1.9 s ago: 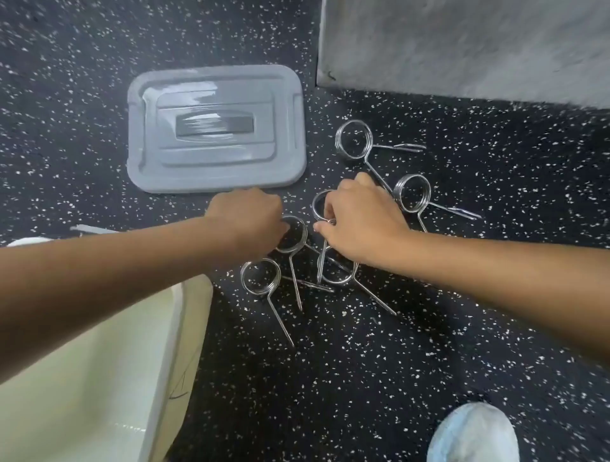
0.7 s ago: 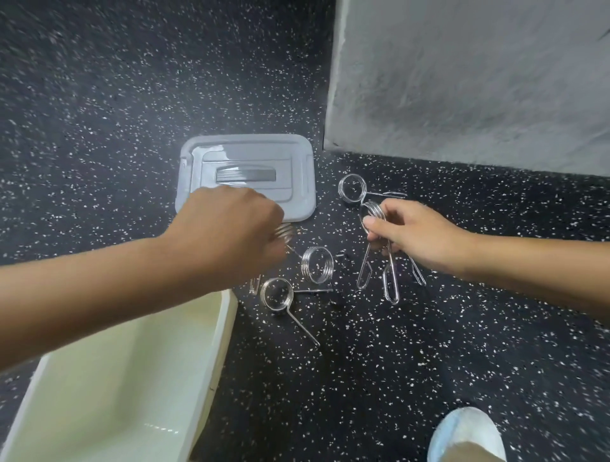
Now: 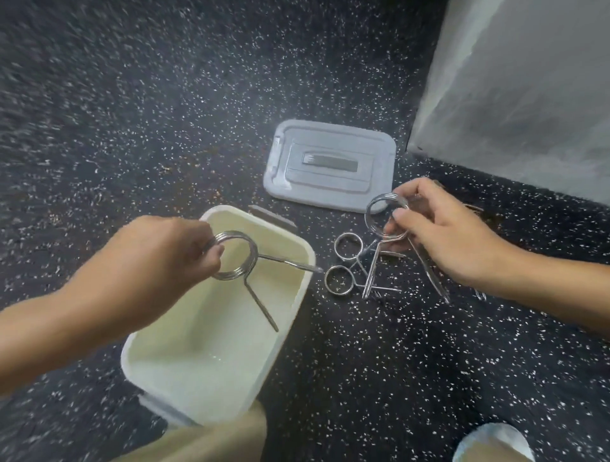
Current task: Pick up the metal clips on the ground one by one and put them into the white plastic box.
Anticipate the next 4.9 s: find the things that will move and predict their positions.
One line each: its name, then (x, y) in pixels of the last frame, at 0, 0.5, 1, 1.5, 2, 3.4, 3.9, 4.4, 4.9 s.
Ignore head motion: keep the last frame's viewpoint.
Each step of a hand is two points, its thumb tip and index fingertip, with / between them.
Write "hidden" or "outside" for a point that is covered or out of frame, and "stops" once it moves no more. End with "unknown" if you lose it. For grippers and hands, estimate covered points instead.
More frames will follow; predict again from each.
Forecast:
metal spring clip: (252, 267) (229, 322) (227, 329) stops
metal spring clip: (393, 236) (260, 218) (229, 277) (249, 285) (254, 281) stops
metal spring clip: (353, 285) (353, 285) (353, 285) hidden hidden (351, 287) (366, 295) (361, 310) (334, 305)
metal spring clip: (359, 253) (359, 253) (359, 253) (359, 253) (359, 253) (359, 253) (350, 253) (356, 267) (385, 239)
left hand: (219, 251)/(194, 269) (193, 309)/(186, 324) (179, 324)/(192, 329) (208, 316)/(192, 334) (229, 280)/(210, 285) (330, 299)/(342, 275) (351, 293)/(347, 292) (353, 309)/(350, 305) (333, 317)/(323, 319)
right hand: (395, 210)/(386, 203) (267, 188)/(256, 185) (222, 254)/(217, 255) (256, 273)/(243, 264) (259, 254)/(244, 253) (353, 219)/(346, 217) (347, 248)/(349, 239) (350, 269)/(358, 264) (378, 230)/(379, 235)

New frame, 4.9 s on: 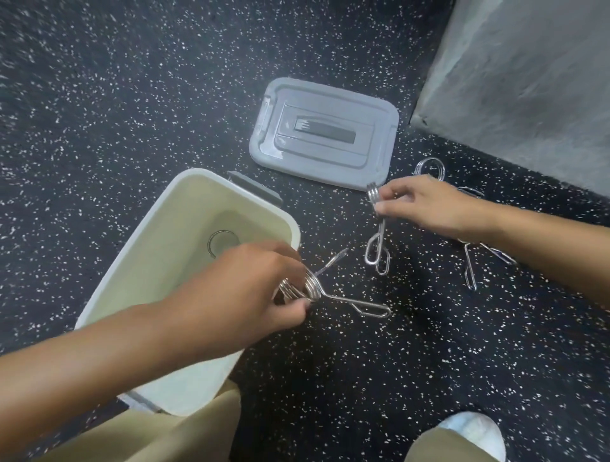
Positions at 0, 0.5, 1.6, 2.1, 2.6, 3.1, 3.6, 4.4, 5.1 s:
metal spring clip: (316, 289) (179, 296) (200, 300) (192, 306) stops
metal spring clip: (379, 219) (327, 161) (220, 218) (211, 248) (227, 255) stops
left hand: (314, 303)/(303, 304) (157, 327)/(146, 324) (170, 297)/(185, 303) (146, 277)/(144, 293) (151, 260)/(149, 284) (181, 240)/(176, 261) (350, 187)/(316, 204) (434, 189)/(437, 170) (424, 173)/(424, 161)
right hand: (373, 208)/(373, 214) (326, 147)/(309, 146) (192, 199)/(214, 206) (199, 226)/(212, 239) (232, 235)/(232, 240) (260, 232)/(236, 237) (450, 259)/(421, 258) (450, 244)/(464, 228) (455, 251)/(462, 243)

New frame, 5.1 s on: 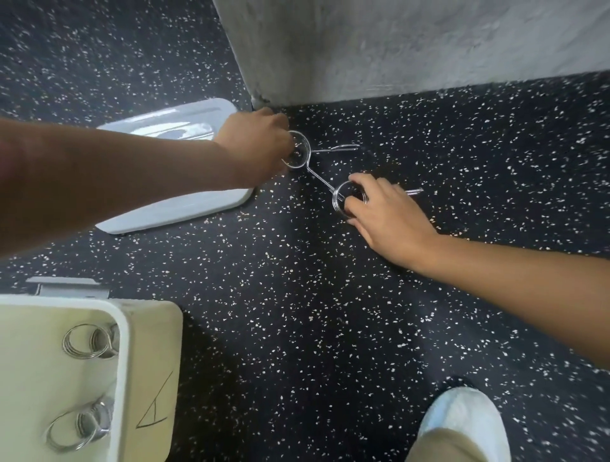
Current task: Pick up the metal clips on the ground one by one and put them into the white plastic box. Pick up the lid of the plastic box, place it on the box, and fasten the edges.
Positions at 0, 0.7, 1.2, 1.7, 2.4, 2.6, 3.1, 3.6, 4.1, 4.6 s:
metal spring clip: (307, 157) (107, 225) outside (54, 443) (73, 433) (50, 449) stops
metal spring clip: (360, 202) (313, 261) (220, 307) (105, 330) outside outside (75, 385) stops
left hand: (280, 158)/(277, 144) (65, 254)/(56, 242) outside outside/(35, 461) outside/(48, 450) outside outside outside outside outside
right hand: (357, 222)/(362, 210) (313, 290)/(319, 276) (217, 344)/(237, 330) (97, 373)/(131, 348) outside outside (79, 381)/(72, 363) outside (145, 176)/(154, 161) (151, 176)/(158, 152)

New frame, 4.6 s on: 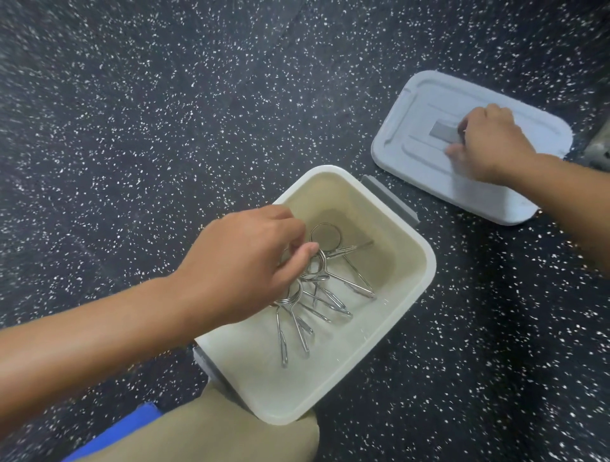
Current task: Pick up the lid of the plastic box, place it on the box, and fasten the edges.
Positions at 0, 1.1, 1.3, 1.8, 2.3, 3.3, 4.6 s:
gray plastic lid with handle: (471, 145) (405, 206) (365, 254) (306, 289) (304, 289) (336, 288) (541, 328)
white plastic box: (313, 293) (313, 293) (313, 293) (313, 293) (304, 302) (335, 299) (528, 335)
left hand: (317, 242)/(296, 258) (206, 193)/(188, 225) (192, 202)/(175, 226) (212, 283)/(213, 230) (220, 331)/(206, 304) (252, 354)/(255, 351) (527, 259)/(448, 280)
right hand: (450, 145)/(469, 129) (353, 214)/(385, 194) (309, 298)/(333, 264) (255, 319)/(277, 293) (333, 198)/(353, 159) (377, 195)/(407, 209) outside

